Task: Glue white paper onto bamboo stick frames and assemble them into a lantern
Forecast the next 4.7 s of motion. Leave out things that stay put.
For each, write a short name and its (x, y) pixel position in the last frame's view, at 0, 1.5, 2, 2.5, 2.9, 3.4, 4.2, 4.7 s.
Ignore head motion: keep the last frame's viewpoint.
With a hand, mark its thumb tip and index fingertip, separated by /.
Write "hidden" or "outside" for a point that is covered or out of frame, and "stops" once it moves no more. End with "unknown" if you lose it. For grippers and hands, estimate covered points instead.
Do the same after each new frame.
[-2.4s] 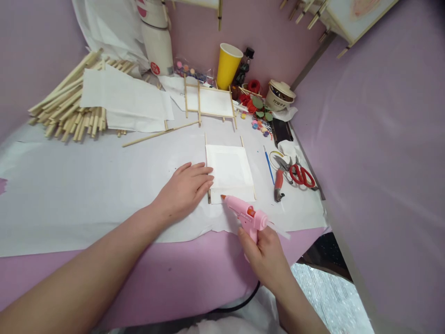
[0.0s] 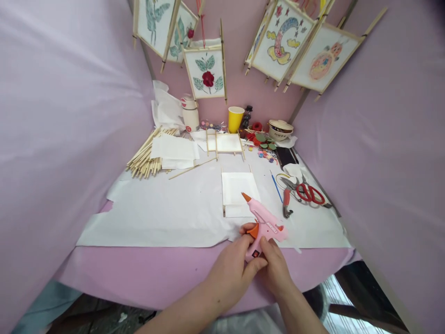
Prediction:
pink hot glue gun: (263, 222) (270, 219) (252, 221) (153, 202) stops
left hand: (261, 258)/(260, 253) (224, 200)/(229, 196) (251, 256)/(249, 250) (151, 218)/(146, 219) (209, 202)/(209, 200) (220, 188)/(220, 177) (218, 184)/(210, 170) (226, 184)/(220, 172)

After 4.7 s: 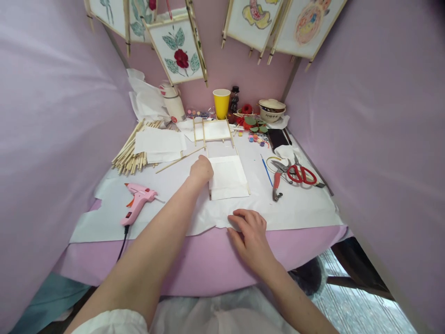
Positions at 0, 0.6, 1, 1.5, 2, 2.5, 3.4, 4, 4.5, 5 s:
bamboo stick frame with white paper: (227, 175) (227, 179) (230, 187) (226, 186) (225, 186) (223, 184) stops
left hand: (213, 174)/(206, 162) (209, 178)/(209, 176) (211, 187)/(212, 184) (210, 187)/(211, 184) (207, 189)/(204, 183) (240, 229)/(232, 198) (230, 219)/(224, 192) stops
right hand: (232, 228)/(229, 219) (236, 223)/(227, 207) (235, 218)/(230, 211) (233, 217)/(227, 204) (224, 217)/(224, 199) (239, 209)/(235, 193) (274, 156)/(283, 156) (282, 140)/(286, 142) unknown

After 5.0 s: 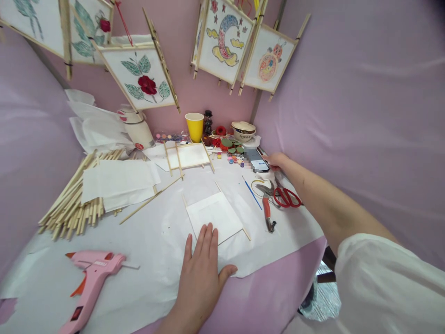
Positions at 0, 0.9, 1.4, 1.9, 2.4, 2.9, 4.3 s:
left hand: (230, 261)/(218, 231) (230, 261)/(218, 230) (232, 263)/(230, 237) stops

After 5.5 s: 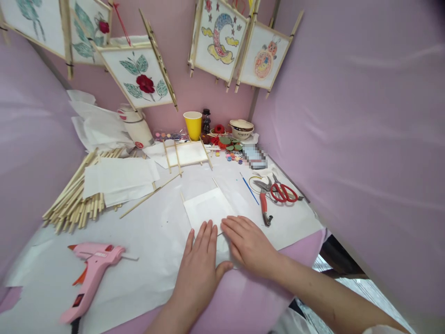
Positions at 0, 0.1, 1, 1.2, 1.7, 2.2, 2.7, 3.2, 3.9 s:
bamboo stick frame with white paper: (209, 212) (209, 212) (209, 212) (209, 212) (209, 212) (209, 212) (206, 201) (210, 208) (207, 211)
left hand: (226, 257)/(218, 227) (226, 258)/(218, 228) (227, 250)/(218, 221) (224, 251)/(213, 222) (224, 253)/(212, 223) (208, 235)/(193, 219) (202, 224)/(178, 209) (218, 230)/(212, 222) (201, 228)/(206, 228)
right hand: (232, 242)/(220, 227) (232, 242)/(220, 228) (224, 233)/(215, 220) (227, 229)/(220, 215) (231, 227)/(225, 215) (235, 212)/(230, 211) (231, 211)/(230, 201) (224, 227)/(223, 212) (235, 215)/(235, 212)

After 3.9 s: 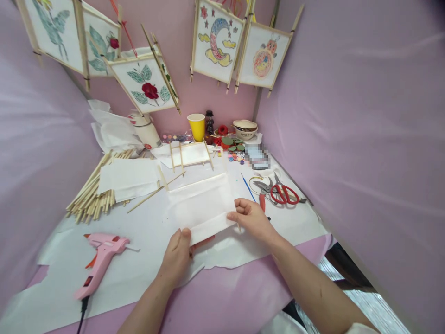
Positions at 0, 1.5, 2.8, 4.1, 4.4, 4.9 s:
bamboo stick frame with white paper: (202, 210) (208, 207) (206, 224) (213, 222) (213, 222) (207, 223)
left hand: (194, 226)/(202, 226) (222, 252)/(208, 217) (188, 224)/(177, 208) (202, 233)/(194, 206) (196, 230)/(187, 202) (195, 232)/(183, 217)
right hand: (227, 215)/(229, 212) (219, 235)/(220, 209) (225, 219)/(222, 203) (221, 227)/(213, 198) (227, 221)/(220, 192) (226, 219)/(224, 207)

